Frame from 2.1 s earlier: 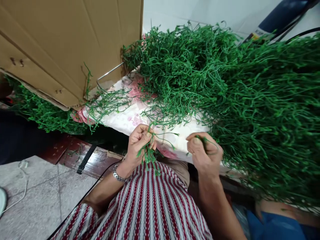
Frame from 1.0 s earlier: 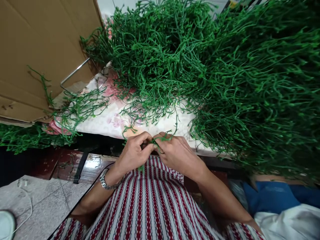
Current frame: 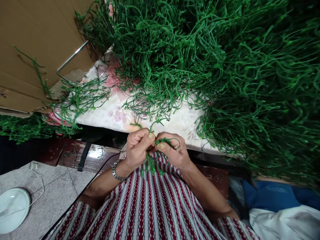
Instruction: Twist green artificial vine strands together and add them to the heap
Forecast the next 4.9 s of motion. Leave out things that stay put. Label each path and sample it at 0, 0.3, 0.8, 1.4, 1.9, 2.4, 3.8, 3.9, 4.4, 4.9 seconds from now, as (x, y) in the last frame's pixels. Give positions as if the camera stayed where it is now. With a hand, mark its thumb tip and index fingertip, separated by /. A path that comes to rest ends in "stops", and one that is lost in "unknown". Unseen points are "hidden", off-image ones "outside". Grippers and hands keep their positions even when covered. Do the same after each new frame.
branched green plastic vine stem: (150, 145) (151, 144) (148, 148) (152, 148) (151, 145) (150, 141) (159, 141) (158, 139) (156, 139) (156, 142)
small bunch of green vine strands: (166, 142) (166, 143) (170, 142) (171, 141) (190, 138) (171, 131) (170, 138) (170, 140) (171, 143) (171, 145)
left hand: (153, 133)/(150, 146) (155, 134)/(151, 147) (164, 144)/(153, 152) (161, 139)/(156, 158) (151, 126)/(151, 140) (152, 117)/(165, 122) (165, 139)/(161, 139) (163, 137)/(159, 138) (157, 132)/(153, 134) (157, 134)/(152, 138)
right hand: (157, 144)/(155, 149) (160, 146)/(158, 150) (162, 148)/(166, 154) (165, 145)/(168, 151) (189, 141)/(183, 149) (162, 133)/(161, 132) (157, 142)/(167, 144) (156, 143)/(165, 144) (159, 146)/(164, 150) (162, 150)/(166, 152)

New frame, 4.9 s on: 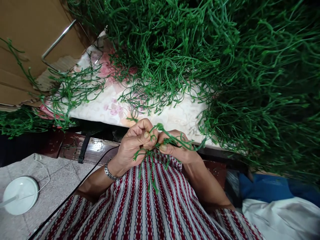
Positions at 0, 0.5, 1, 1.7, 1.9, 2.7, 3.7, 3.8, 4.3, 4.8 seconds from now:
branched green plastic vine stem: (153, 139) (149, 142) (150, 144) (150, 144) (148, 143) (146, 128) (155, 133) (154, 134) (159, 134) (159, 136)
small bunch of green vine strands: (170, 142) (168, 144) (164, 143) (167, 148) (166, 148) (167, 123) (205, 163) (177, 139) (171, 137) (167, 141)
left hand: (154, 131)/(149, 134) (151, 133)/(147, 136) (155, 136)/(152, 138) (152, 139)/(149, 142) (144, 134)/(141, 137) (151, 114)/(147, 116) (157, 132)/(161, 134) (159, 132)/(164, 134) (158, 136)/(163, 136) (156, 140)/(153, 148)
right hand: (159, 147)/(164, 149) (159, 148)/(164, 151) (153, 149)/(152, 148) (157, 154)/(162, 155) (165, 154)/(166, 157) (157, 129)/(158, 130) (176, 144)/(173, 138) (170, 140)/(166, 135) (163, 138)/(164, 137) (167, 140)/(161, 136)

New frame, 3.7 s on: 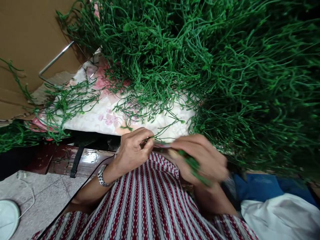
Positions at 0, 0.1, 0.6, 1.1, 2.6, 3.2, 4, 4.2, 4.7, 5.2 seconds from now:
branched green plastic vine stem: (149, 140) (148, 141) (153, 141) (152, 142) (145, 140) (145, 145) (143, 138) (140, 137) (130, 127) (133, 120)
small bunch of green vine strands: (193, 165) (168, 145) (164, 143) (161, 147) (159, 147) (156, 151) (155, 147) (158, 151) (178, 145) (153, 146)
left hand: (151, 139)/(155, 141) (152, 139)/(157, 140) (152, 143)/(156, 143) (150, 146)/(148, 155) (150, 137)/(149, 139) (148, 150)/(144, 151) (146, 143)/(142, 143) (145, 140)/(141, 141) (138, 129)/(134, 130) (141, 132)/(138, 133)
right hand: (168, 150)/(164, 144) (162, 146)/(158, 142) (157, 145)/(158, 144) (161, 146)/(155, 143) (147, 150)/(148, 150) (146, 155)/(149, 156) (143, 153)/(148, 150) (145, 152)/(150, 155) (160, 142)/(159, 142) (141, 146)/(148, 152)

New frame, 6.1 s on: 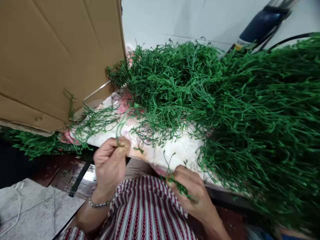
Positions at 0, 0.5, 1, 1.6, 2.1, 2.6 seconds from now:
branched green plastic vine stem: (119, 132) (81, 125) hidden hidden hidden hidden
small bunch of green vine strands: (180, 187) (228, 193) outside hidden hidden hidden
left hand: (123, 146)/(121, 147) (88, 126)/(89, 125) (108, 133)/(108, 128) (135, 147)/(139, 142) (141, 154)/(148, 148) (143, 157)/(148, 152)

